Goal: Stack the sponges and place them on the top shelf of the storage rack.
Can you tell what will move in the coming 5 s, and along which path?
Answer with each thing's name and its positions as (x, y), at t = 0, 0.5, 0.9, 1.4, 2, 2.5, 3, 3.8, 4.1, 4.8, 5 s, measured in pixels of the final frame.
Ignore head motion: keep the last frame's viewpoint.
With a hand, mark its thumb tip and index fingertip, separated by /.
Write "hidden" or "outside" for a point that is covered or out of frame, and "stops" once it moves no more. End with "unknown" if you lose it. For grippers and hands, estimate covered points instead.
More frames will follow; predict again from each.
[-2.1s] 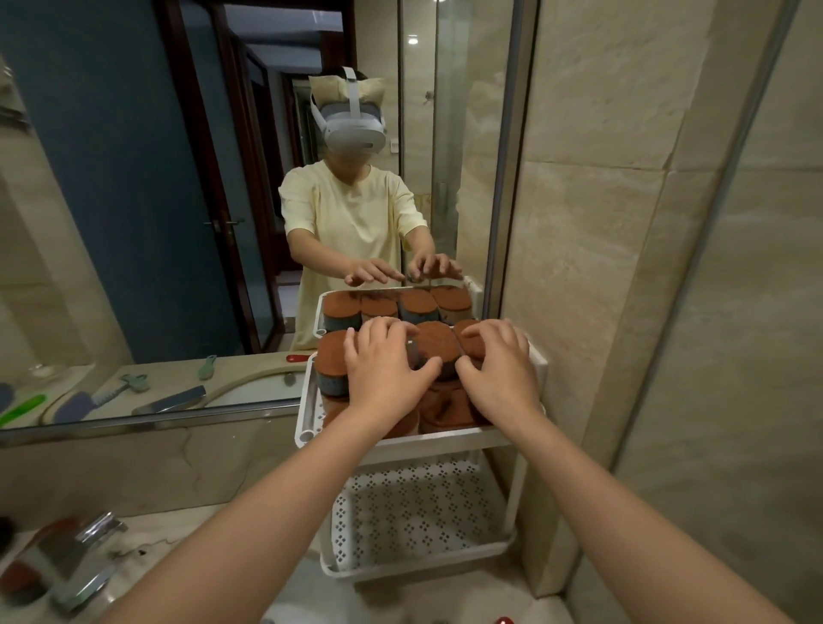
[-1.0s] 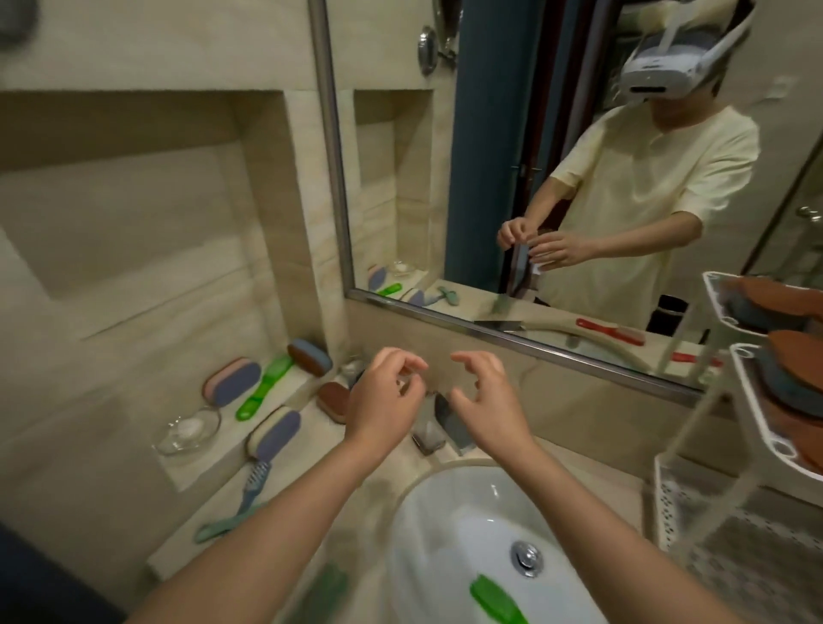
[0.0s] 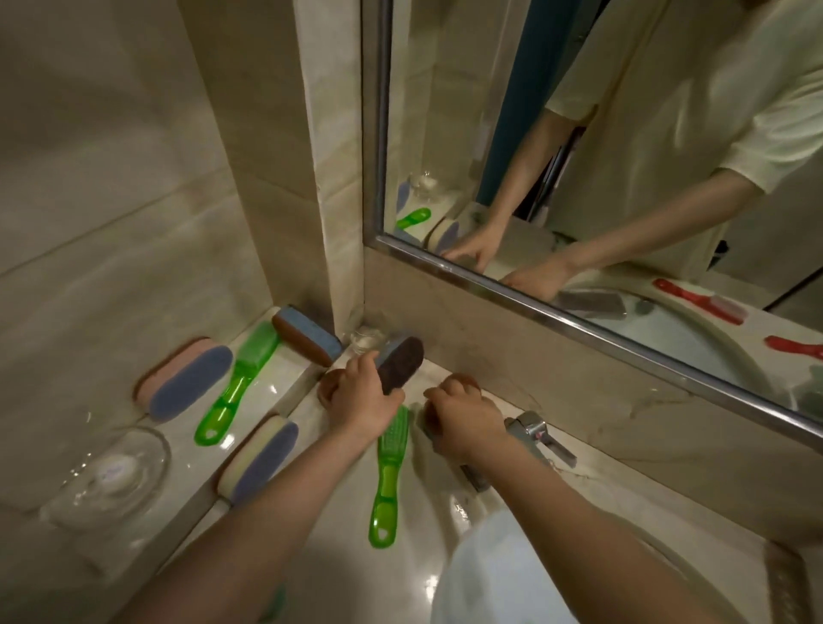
blue sponge with brown top and dark underside: (399, 362) (400, 367) (411, 377) (456, 352) (761, 433) outside outside outside outside stops
blue sponge with brown top: (450, 399) (443, 410) (438, 381) (508, 362) (821, 435) outside outside outside outside stops
left hand: (398, 384)/(373, 350) (393, 380)/(371, 354) (403, 385)/(396, 366) (453, 344)/(441, 337) outside/(754, 407) unknown
right hand: (434, 433)/(429, 391) (454, 421)/(446, 382) (432, 402)/(456, 361) (523, 343)/(500, 349) outside unknown

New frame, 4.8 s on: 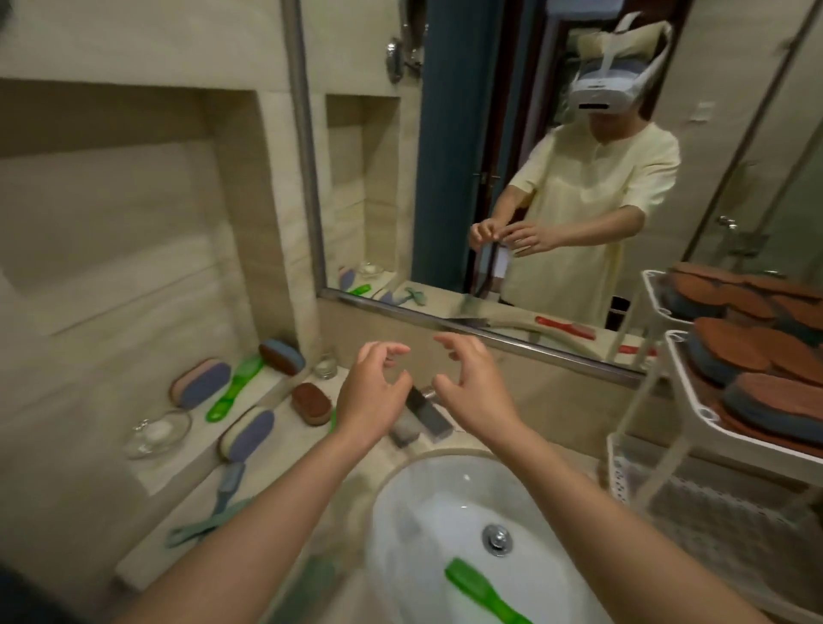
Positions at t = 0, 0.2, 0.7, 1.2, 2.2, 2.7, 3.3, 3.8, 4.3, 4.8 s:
yellow sponge with brown top and purple underside: (247, 434) (247, 434) (247, 434) (252, 424) (281, 419) (362, 365) (601, 321) (797, 304) (764, 312) (749, 323)
pink sponge with brown top: (311, 403) (311, 403) (311, 403) (309, 406) (323, 403) (401, 354) (618, 313) (777, 299) (763, 327) (745, 334)
left hand: (405, 373)/(410, 349) (329, 390)/(333, 370) (246, 424)/(242, 402) (259, 442)/(250, 418) (283, 400)/(271, 401) (348, 336)/(352, 347) (591, 334)/(608, 321) outside/(770, 287) (821, 326)/(742, 298) (811, 340)/(732, 310)
right hand: (438, 376)/(433, 335) (358, 383)/(356, 347) (279, 410)/(280, 384) (291, 415)/(295, 397) (304, 382)/(320, 379) (391, 349)/(407, 335) (642, 311)/(652, 291) outside outside (795, 348)/(820, 326)

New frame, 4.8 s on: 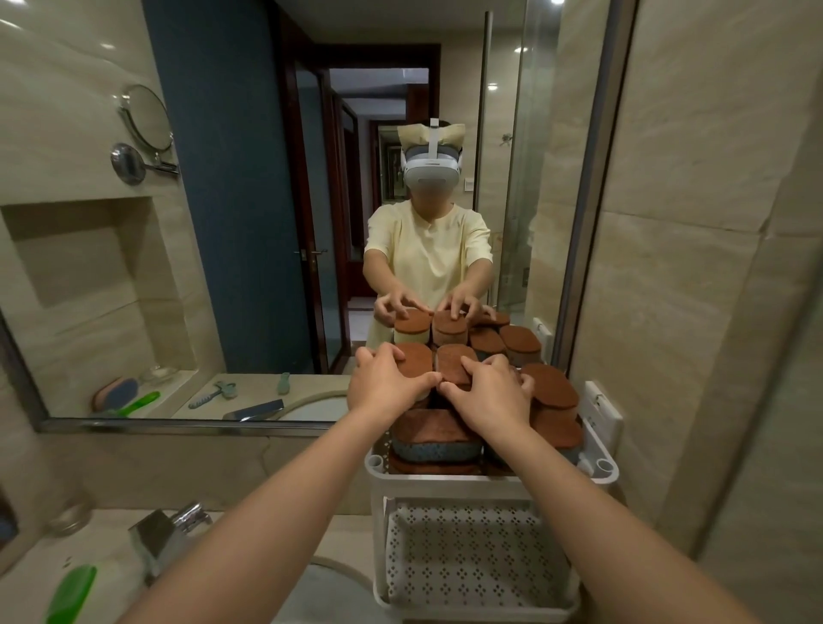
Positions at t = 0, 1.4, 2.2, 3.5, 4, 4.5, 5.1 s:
pink sponge with brown top and purple underside: outside outside outside outside (157, 431) (321, 355) (509, 331)
blue sponge with brown top: outside outside outside (44, 499) (212, 414) (375, 345) (566, 334)
left hand: (443, 370)/(401, 355) outside outside outside (120, 423)/(131, 409) (299, 357)/(309, 324) (516, 338)/(494, 322)
right hand: (441, 378)/(465, 353) outside outside (32, 499)/(40, 476) (188, 421)/(206, 381) (347, 365)/(389, 313) (556, 345)/(587, 318)

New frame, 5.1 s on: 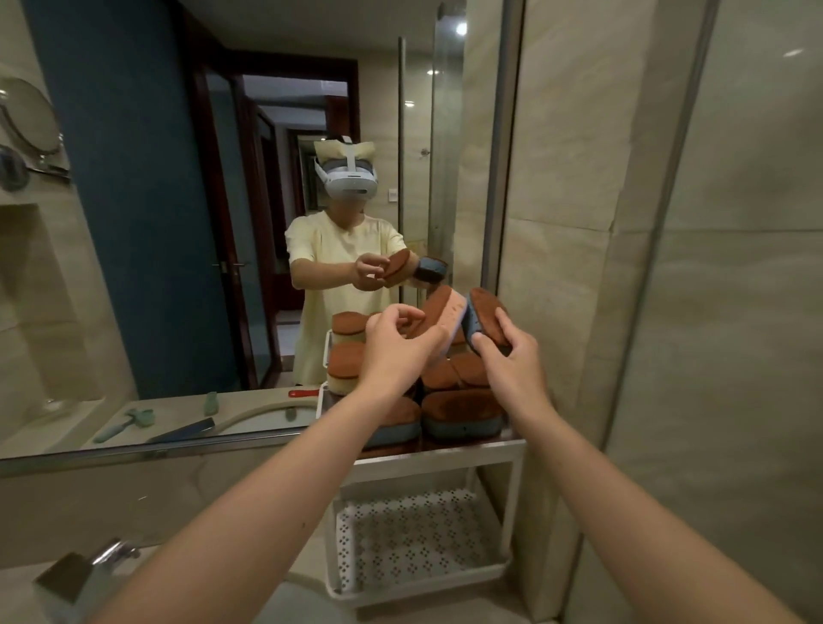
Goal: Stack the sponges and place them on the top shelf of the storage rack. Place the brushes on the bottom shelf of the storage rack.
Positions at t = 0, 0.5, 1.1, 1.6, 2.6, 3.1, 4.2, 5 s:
pink sponge with brown top and purple underside: (438, 320) (444, 339) (440, 351) (438, 360) stops
blue sponge with brown top: (485, 320) (484, 340) (474, 351) (475, 360) stops
left hand: (444, 324)/(426, 312) (477, 339)/(438, 331) (468, 342)/(429, 344) (409, 342)/(414, 342) (42, 585)/(47, 573) outside outside outside
right hand: (478, 329)/(501, 305) (481, 347)/(499, 325) (470, 361)/(484, 338) (455, 360)/(456, 328) (104, 566)/(89, 524) outside outside outside

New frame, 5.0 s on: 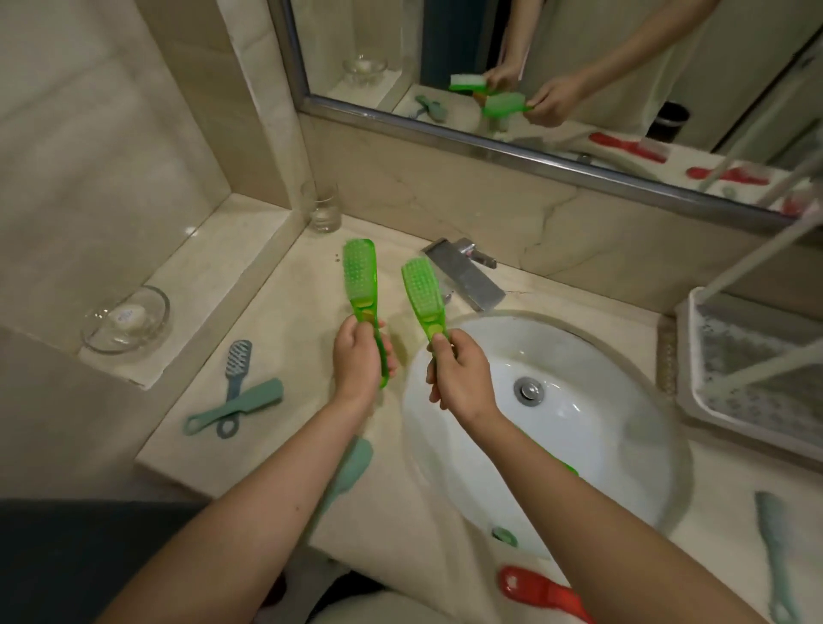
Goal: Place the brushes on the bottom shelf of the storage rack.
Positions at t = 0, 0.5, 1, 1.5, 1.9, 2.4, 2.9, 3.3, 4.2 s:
bright green brush: (365, 309) (546, 410) (706, 473) (790, 432) (769, 376) (728, 359) (730, 359) (722, 354) (711, 354)
bright green brush: (432, 322) (614, 423) (788, 497) outside outside (776, 379) (758, 372) (752, 364) (741, 363)
left hand: (368, 334)/(381, 331) (548, 421)/(561, 443) (704, 496)/(721, 510) (799, 447)/(812, 442) (786, 394)/(799, 369) (757, 376)/(731, 357) (773, 395)/(762, 365) (767, 390)/(755, 362) (588, 452)/(598, 433)
right hand: (439, 338)/(433, 358) (622, 444)/(609, 464) (791, 530)/(785, 541) outside outside (802, 392)/(773, 388) (770, 389)/(766, 401) (757, 387)/(760, 401) (638, 464)/(624, 446)

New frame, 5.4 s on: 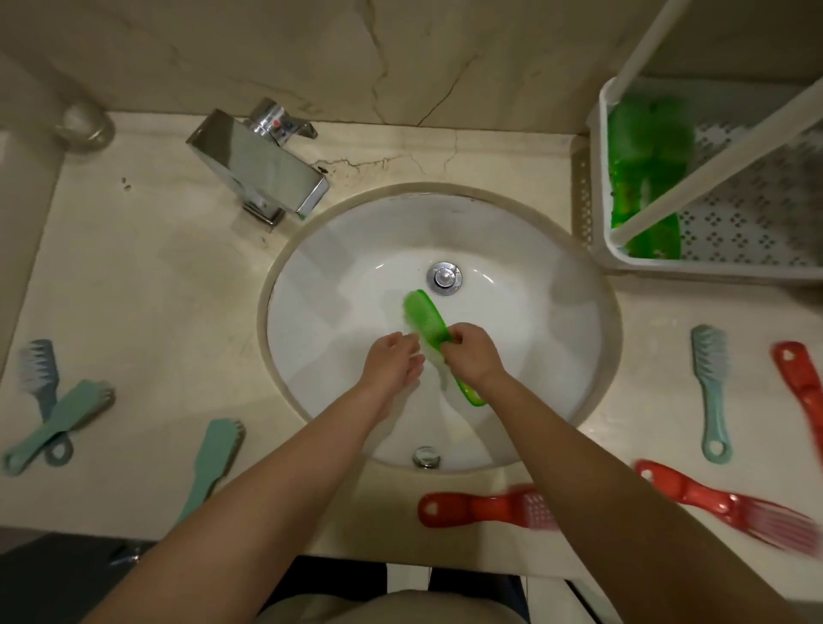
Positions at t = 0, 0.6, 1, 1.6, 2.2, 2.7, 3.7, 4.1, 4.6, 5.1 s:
bright green brush: (444, 346) (476, 405) (481, 467) (504, 473) (652, 409) (797, 280) (723, 192) (746, 181) stops
red brush: (495, 508) (495, 508) (510, 490) (520, 461) (679, 384) (799, 345) (732, 243) (761, 246) (810, 202) (771, 206)
left hand: (419, 341)/(413, 345) (482, 356)/(492, 352) (504, 423)/(501, 412) (529, 419)/(527, 433) (676, 355)/(702, 367) outside (714, 202)/(701, 178) (762, 199)/(762, 198) outside outside
right hand: (450, 350)/(444, 352) (509, 417)/(499, 419) (532, 544)/(530, 492) (577, 515)/(572, 482) (772, 321)/(725, 338) (800, 313)/(814, 289) (731, 198)/(730, 185) outside/(785, 175) outside outside

